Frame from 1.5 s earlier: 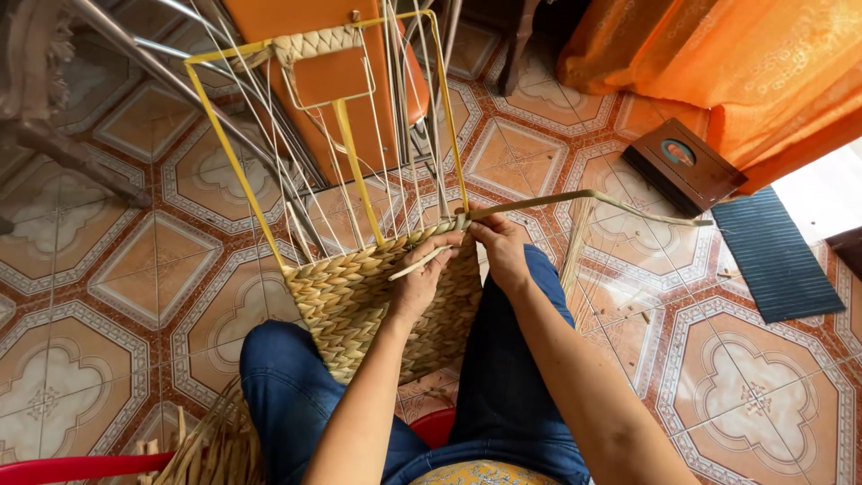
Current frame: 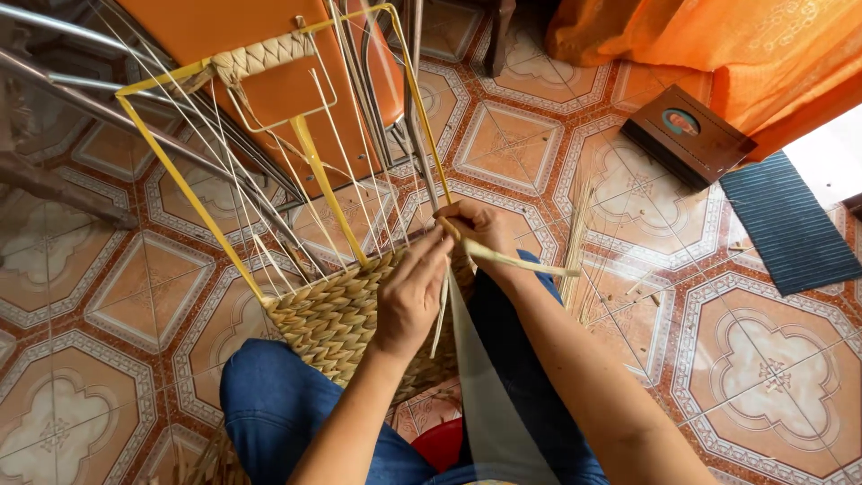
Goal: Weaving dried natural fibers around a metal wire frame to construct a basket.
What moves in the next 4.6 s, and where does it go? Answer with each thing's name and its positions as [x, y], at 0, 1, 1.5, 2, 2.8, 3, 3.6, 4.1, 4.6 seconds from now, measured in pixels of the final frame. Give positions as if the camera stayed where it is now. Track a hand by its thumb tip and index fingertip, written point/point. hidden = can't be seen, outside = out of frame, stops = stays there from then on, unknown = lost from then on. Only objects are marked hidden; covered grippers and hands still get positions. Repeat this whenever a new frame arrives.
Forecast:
dried fiber strand: [505, 259] [334, 321] [384, 220] [400, 338] [410, 283] [411, 267] [390, 310] [395, 301] [394, 298]
left hand: [449, 256]/[448, 241] [458, 290]/[429, 235] [406, 243]/[393, 239] [414, 253]/[408, 238] [408, 305]/[375, 268] [416, 293]/[394, 261] [222, 424]/[214, 405] [177, 457]/[183, 450] [172, 477]/[180, 483]
right hand: [441, 223]/[437, 217] [442, 219]/[442, 208] [423, 232]/[422, 223] [422, 231]/[420, 224] [421, 228]/[423, 221] [431, 221]/[426, 208] [428, 223]/[423, 211] [425, 218]/[417, 211] [424, 219]/[415, 213]

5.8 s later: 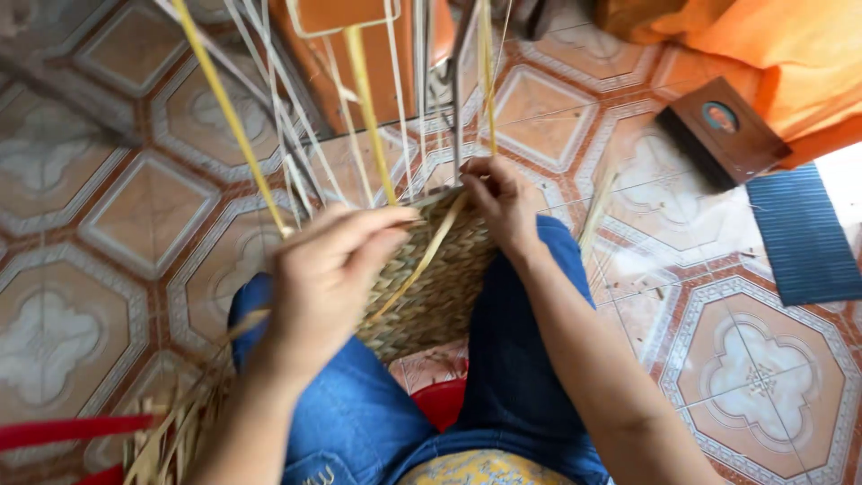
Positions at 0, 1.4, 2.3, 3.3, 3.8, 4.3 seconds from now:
dried fiber strand: [431, 253] [437, 192] [457, 260] hidden hidden hidden
long tapered dried fiber strand: [249, 323] [274, 327] [294, 345] [292, 313] [279, 298] [304, 243]
left hand: [391, 232]/[396, 211] [425, 205]/[426, 198] [438, 203]/[441, 190] [418, 212]/[419, 206] [417, 195]/[419, 194] [431, 221]/[418, 203]
right hand: [468, 177]/[471, 169] [459, 169]/[458, 160] [446, 180]/[437, 178] [452, 192]/[432, 171] [437, 206]/[426, 186] [436, 186]/[430, 176]

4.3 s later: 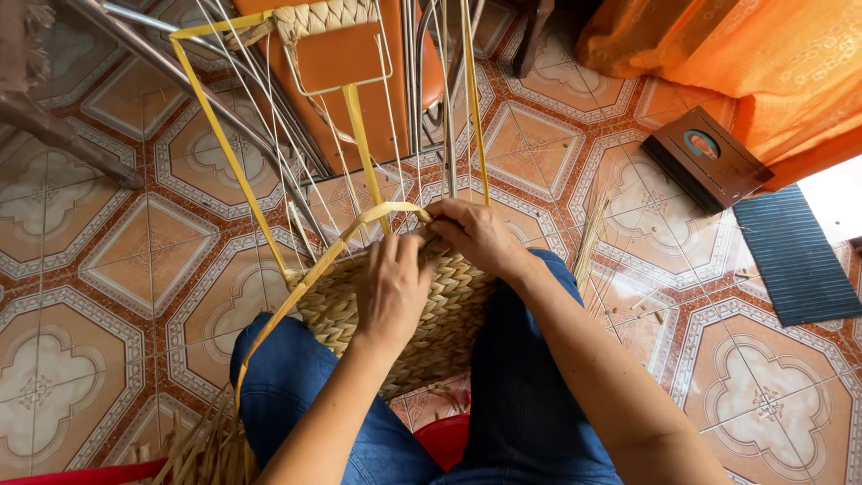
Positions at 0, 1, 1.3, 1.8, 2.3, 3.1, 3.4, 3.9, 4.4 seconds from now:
dried fiber strand: hidden [393, 307] [403, 280] [405, 250] [405, 169] [401, 262] [416, 244] [344, 209] [349, 190]
long tapered dried fiber strand: [303, 286] [206, 193] [181, 248] [302, 278] [286, 288] [261, 306] [272, 313] [267, 303] [295, 260]
left hand: [429, 260]/[416, 243] [362, 229]/[316, 183] [378, 259]/[367, 260] [406, 260]/[395, 250] [407, 237]/[401, 218] [386, 255]/[379, 241] [388, 262]/[393, 234] [396, 268]/[384, 257] [381, 216]/[374, 187]
right hand: [433, 225]/[427, 216] [424, 223]/[424, 226] [426, 219]/[428, 214] [420, 244]/[413, 226] [421, 230]/[426, 221] [415, 229]/[418, 225] [427, 221]/[427, 210] [395, 238]/[399, 227] [400, 210]/[407, 202]

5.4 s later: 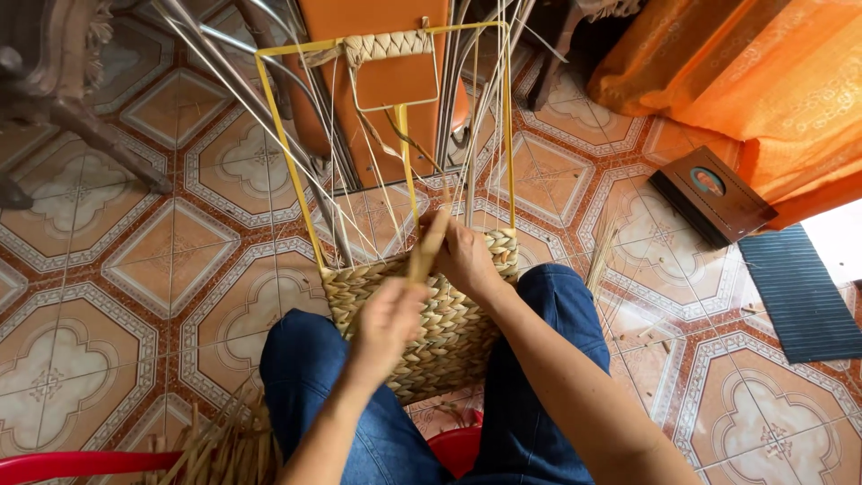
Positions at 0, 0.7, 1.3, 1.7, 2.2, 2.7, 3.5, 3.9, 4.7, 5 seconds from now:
yellow wire basket frame with woven panel: [419, 251] [420, 254] [420, 254] [423, 238] [421, 242] [420, 245] [418, 242] [415, 230] stops
dried fiber strand: hidden hidden hidden [377, 281] [373, 252] [368, 220] hidden hidden hidden hidden
long tapered dried fiber strand: [428, 249] [324, 304] [279, 320] [298, 305] [295, 312] [287, 311] [286, 322] [350, 304] stops
long folded dried fiber strand: hidden hidden hidden hidden hidden hidden hidden hidden outside [172, 431]
left hand: [403, 290]/[415, 295] [243, 326]/[266, 312] [251, 324]/[271, 304] [371, 335]/[374, 330] [405, 252]/[398, 241] [409, 262]/[401, 259] [371, 263]/[363, 262] [145, 338]/[145, 332] [236, 381]/[220, 393] [153, 385]/[154, 384]
right hand: [427, 234]/[426, 222] [397, 174]/[400, 168] [410, 207]/[422, 175] [451, 221]/[444, 207] [435, 237]/[428, 216] [410, 243]/[409, 231] [407, 245]/[405, 237] [458, 236]/[452, 225] [452, 247]/[443, 244] [452, 246]/[442, 245]

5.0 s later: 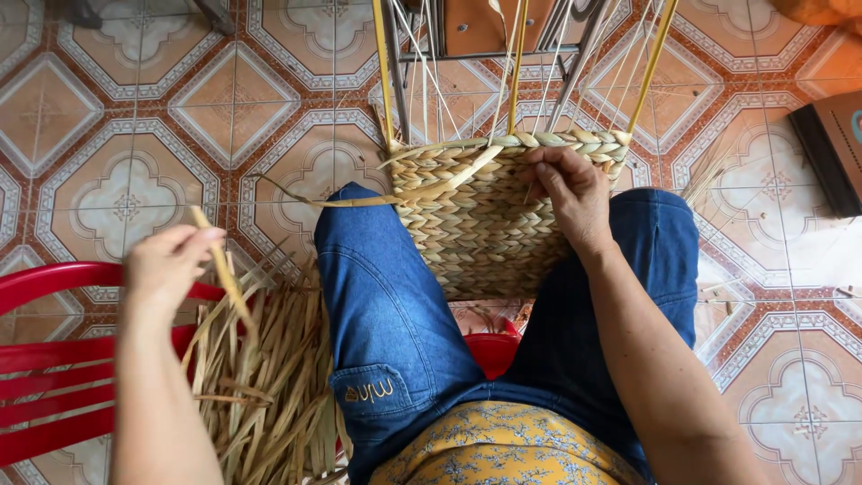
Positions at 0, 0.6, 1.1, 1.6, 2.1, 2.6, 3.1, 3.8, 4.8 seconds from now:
long tapered dried fiber strand: [391, 199] [391, 199] [391, 199] [391, 199] [391, 199] [391, 199] [391, 199] [367, 211] [421, 158]
long folded dried fiber strand: [229, 283] [247, 141] [345, 174] [385, 195] [400, 228] [398, 217] [242, 130] [340, 224] [404, 181]
left hand: [216, 236]/[216, 236] [162, 57]/[199, 71] [221, 143]/[236, 145] [491, 206]/[494, 181] [492, 213]/[502, 217] [516, 198]/[513, 168] [235, 65]/[239, 42] [479, 156]/[476, 148] [421, 169]/[417, 160]
right hand: [541, 164]/[531, 159] [359, 313]/[348, 171] [507, 194]/[497, 187] [509, 211]/[508, 193] [540, 194]/[540, 179] [528, 193]/[525, 177] [521, 143]/[516, 122] [513, 178]/[518, 173] [472, 159]/[472, 141]

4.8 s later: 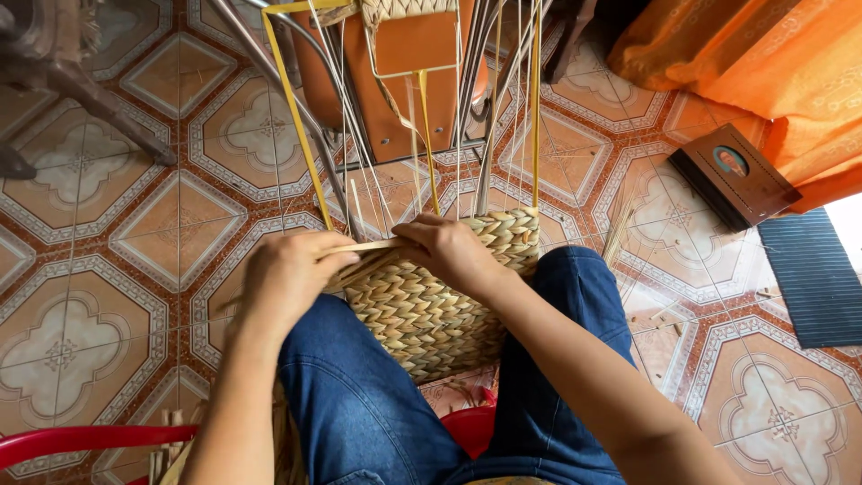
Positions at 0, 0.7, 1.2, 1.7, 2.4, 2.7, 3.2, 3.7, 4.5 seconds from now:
long tapered dried fiber strand: [357, 249] [318, 254] [363, 269] [342, 250] [313, 223] [330, 230] [353, 275] hidden hidden
long folded dried fiber strand: [343, 276] [347, 258] [349, 247] [306, 265] [305, 193] [256, 189] [338, 258] [303, 283] [319, 185]
left hand: [357, 263]/[352, 254] [364, 219]/[383, 208] [344, 257]/[334, 250] [374, 256]/[363, 244] [371, 235]/[371, 231] [345, 223]/[362, 222] [344, 254]/[312, 232] [364, 273]/[365, 241] [357, 235]/[358, 222]
right hand: [402, 242]/[399, 227] [407, 222]/[402, 222] [399, 227]/[401, 220] [387, 249]/[382, 234] [389, 230]/[394, 222] [390, 230]/[394, 231] [378, 238]/[373, 231] [384, 225]/[385, 218] [373, 231]/[374, 224]

